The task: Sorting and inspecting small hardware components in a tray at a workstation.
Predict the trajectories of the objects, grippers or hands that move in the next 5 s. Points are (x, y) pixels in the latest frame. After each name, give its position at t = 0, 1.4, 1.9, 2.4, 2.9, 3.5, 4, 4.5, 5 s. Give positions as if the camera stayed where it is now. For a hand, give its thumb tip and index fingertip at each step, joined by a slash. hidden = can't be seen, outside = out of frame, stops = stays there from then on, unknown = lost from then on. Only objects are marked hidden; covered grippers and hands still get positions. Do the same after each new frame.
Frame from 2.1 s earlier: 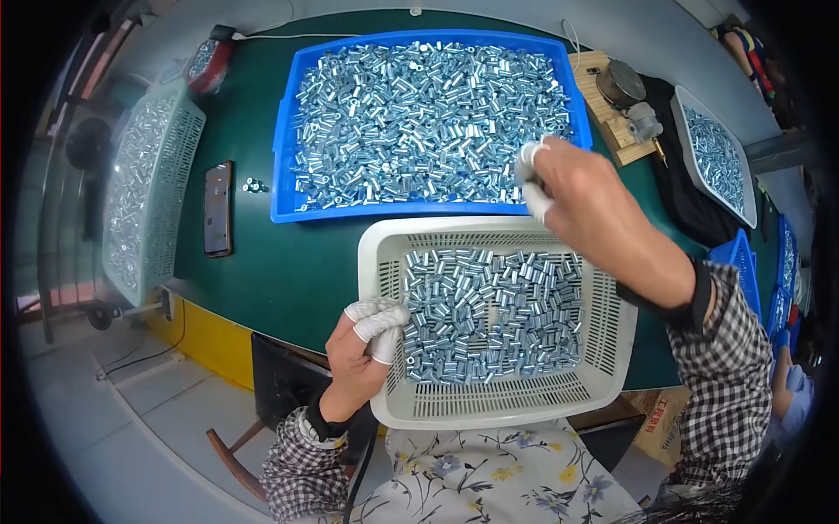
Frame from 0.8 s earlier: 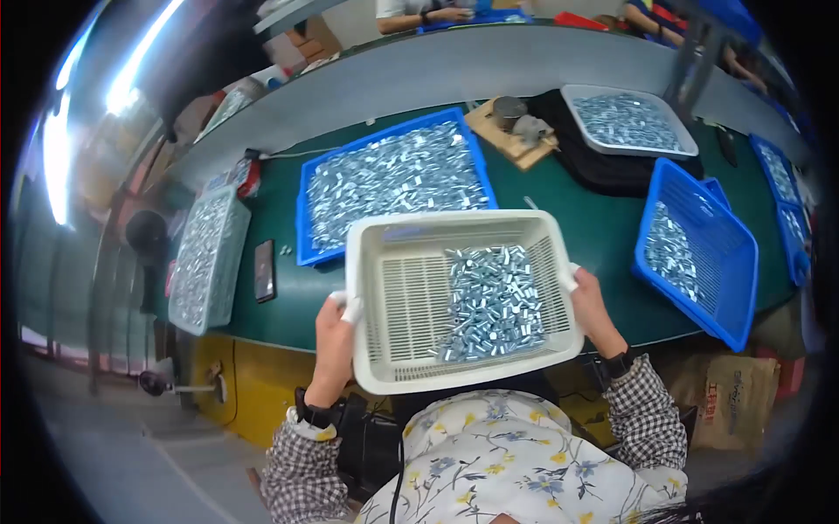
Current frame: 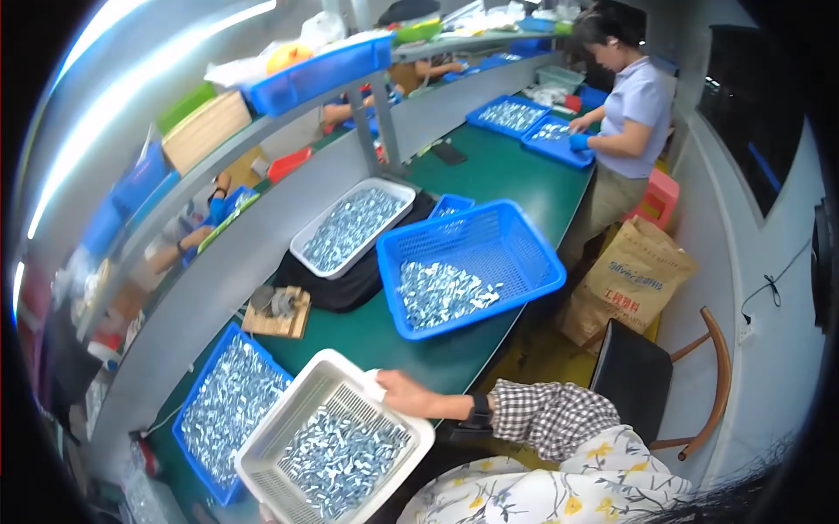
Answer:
white perforated plastic basket of metal sleeves: (336, 443) (347, 461) (346, 456) (342, 433) (342, 459) (327, 464) (328, 465) (319, 468) (321, 468)
left hand: (263, 505)/(275, 496) (290, 520)/(302, 513) (288, 506)/(298, 500) (278, 478)/(289, 472) (279, 506)/(292, 499) (277, 515)/(288, 508) (278, 522)/(290, 516) outside outside
right hand: (369, 398)/(363, 392) (385, 394)/(380, 391) (390, 382)/(385, 379) (390, 368)/(385, 365) (382, 394)/(378, 390) (372, 391)/(367, 384) (364, 394)/(361, 388) (358, 403)/(358, 396) (366, 406)/(366, 398)

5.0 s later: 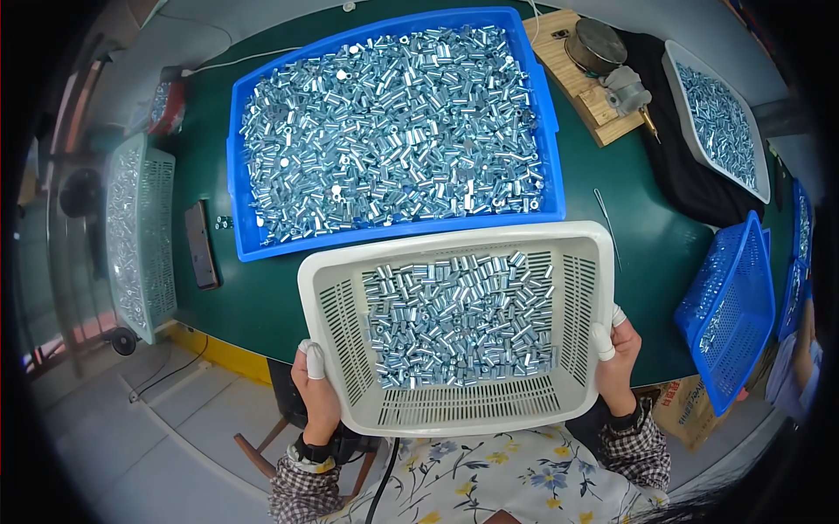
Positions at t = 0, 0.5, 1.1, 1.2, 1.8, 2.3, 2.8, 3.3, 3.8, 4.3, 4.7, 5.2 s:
small silver metal sleeve: hidden hidden hidden hidden hidden hidden hidden hidden hidden (461, 300) (546, 311) (573, 360)
left hand: (312, 349)/(328, 341) (310, 351)/(327, 342) (314, 346)/(331, 340) (315, 346)/(332, 341) (318, 345)/(337, 343) (324, 348)/(340, 347) (292, 342)/(286, 327) (437, 318)/(454, 307) (430, 317)/(443, 311) (444, 316)/(464, 308) (534, 329)/(542, 308) (569, 373)/(581, 354)
right hand: (592, 329)/(590, 302) (594, 330)/(590, 303) (595, 325)/(593, 298) (595, 326)/(592, 299) (600, 324)/(595, 299) (601, 329)/(599, 305) (638, 263)/(648, 245) (619, 251)/(622, 244) (619, 251)/(620, 251) (626, 260)/(629, 261) (591, 347)/(592, 324) (568, 376)/(568, 368)

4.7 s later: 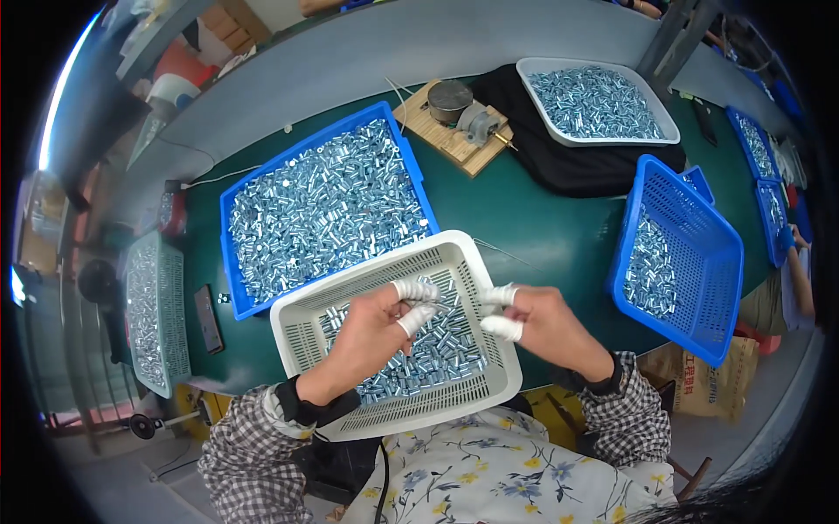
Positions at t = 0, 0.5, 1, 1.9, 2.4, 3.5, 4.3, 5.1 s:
thin looped wire needle tool: (497, 249) (497, 249) (497, 249) (573, 342) (555, 353) (513, 381) (560, 279) (533, 264)
small silver metal sleeve: (434, 304) (482, 343) (472, 323) (448, 373) (486, 377) (478, 376) (471, 366) (530, 358)
left hand: (426, 318)/(432, 303) (477, 352)/(486, 335) (469, 338)/(475, 318) (447, 385)/(447, 364) (482, 391)/(481, 373) (462, 388)/(470, 370) (464, 376)/(469, 362) (506, 392)/(515, 364)
right hand: (488, 324)/(484, 307) (484, 358)/(486, 353) (524, 257)/(526, 254) (554, 347)/(543, 342) (539, 362)/(525, 359) (502, 392)/(491, 382) (552, 307)/(548, 298) (537, 359)/(533, 354)

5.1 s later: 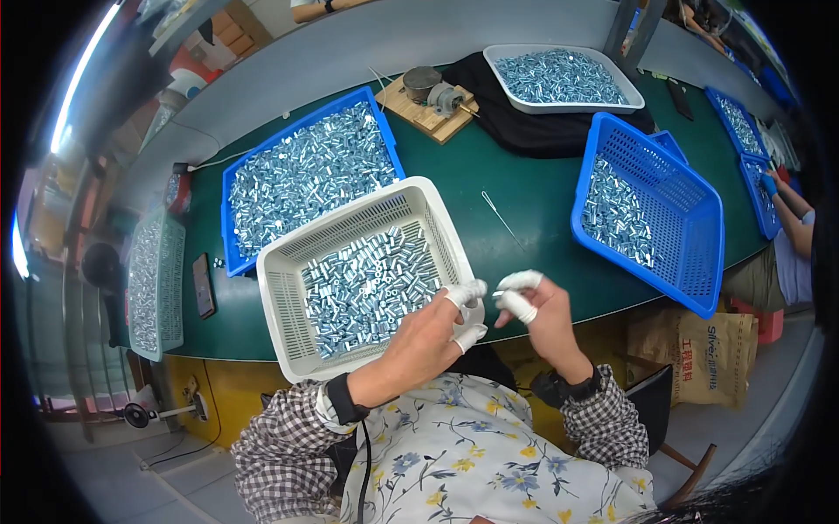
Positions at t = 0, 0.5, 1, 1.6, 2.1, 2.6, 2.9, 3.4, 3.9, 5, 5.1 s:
left hand: (472, 329)/(478, 295) (419, 327)/(429, 297) (298, 335)/(293, 311) (294, 330)/(278, 306) (295, 340)/(282, 314) (297, 338)/(284, 315) (295, 336)/(282, 313) (293, 336)/(278, 311) (287, 334)/(275, 312) (284, 328)/(266, 303) (285, 325)/(268, 298)
right hand: (504, 297)/(500, 293) (546, 271)/(550, 267) (554, 258)/(550, 241) (404, 118)/(398, 112) (360, 155)/(361, 148) (365, 160)/(365, 159) (363, 161)/(364, 157) (358, 167)/(360, 162) (351, 170)/(352, 165) (411, 269)/(405, 266) (408, 267)/(403, 266)

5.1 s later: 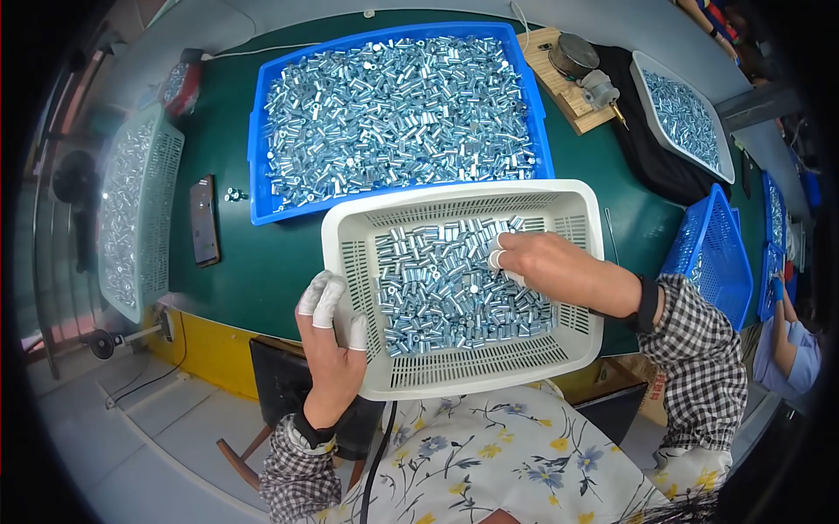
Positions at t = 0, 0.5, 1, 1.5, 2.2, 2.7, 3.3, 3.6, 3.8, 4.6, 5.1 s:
left hand: (348, 319)/(332, 284) (424, 270)/(432, 226) (470, 218)/(480, 193) (469, 208)/(481, 195) (446, 198)/(456, 179) (426, 193)/(434, 170) (410, 199)/(417, 170) (407, 200)/(414, 170) (403, 198)/(412, 168) (414, 194)/(423, 169) (420, 194)/(431, 169)
right hand: (523, 273)/(517, 270) (506, 266)/(500, 267) (509, 273)/(505, 271) (514, 279)/(512, 274) (522, 145)/(507, 127) (504, 278)/(500, 270) (464, 283)/(457, 278) (456, 287)/(451, 283) (476, 227)/(458, 214) (496, 301)/(485, 289) (494, 305)/(485, 289)

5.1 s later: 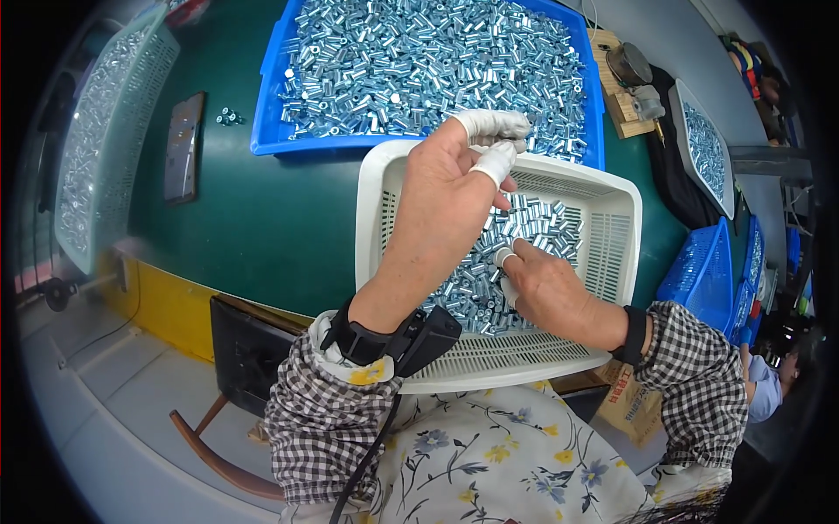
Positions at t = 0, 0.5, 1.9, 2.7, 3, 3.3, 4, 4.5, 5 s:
small bunch of silver metal sleeves: hidden hidden (634, 355) (623, 350) (669, 228) hidden hidden hidden hidden
left hand: (510, 151)/(522, 128) (507, 152)/(522, 132) (457, 158)/(469, 145) (465, 165)/(471, 148) (494, 175)/(506, 157) (527, 266)/(536, 247) (504, 271)/(520, 263) (492, 256)/(486, 241) (475, 85)/(483, 75)
right hand: (518, 290)/(513, 273) (518, 282)/(511, 273) (645, 354)/(631, 338) (632, 347)/(623, 338) (672, 233)/(668, 211) (576, 95)/(574, 86) (593, 139)/(587, 120) (540, 298)/(535, 293) (539, 296)/(531, 288)

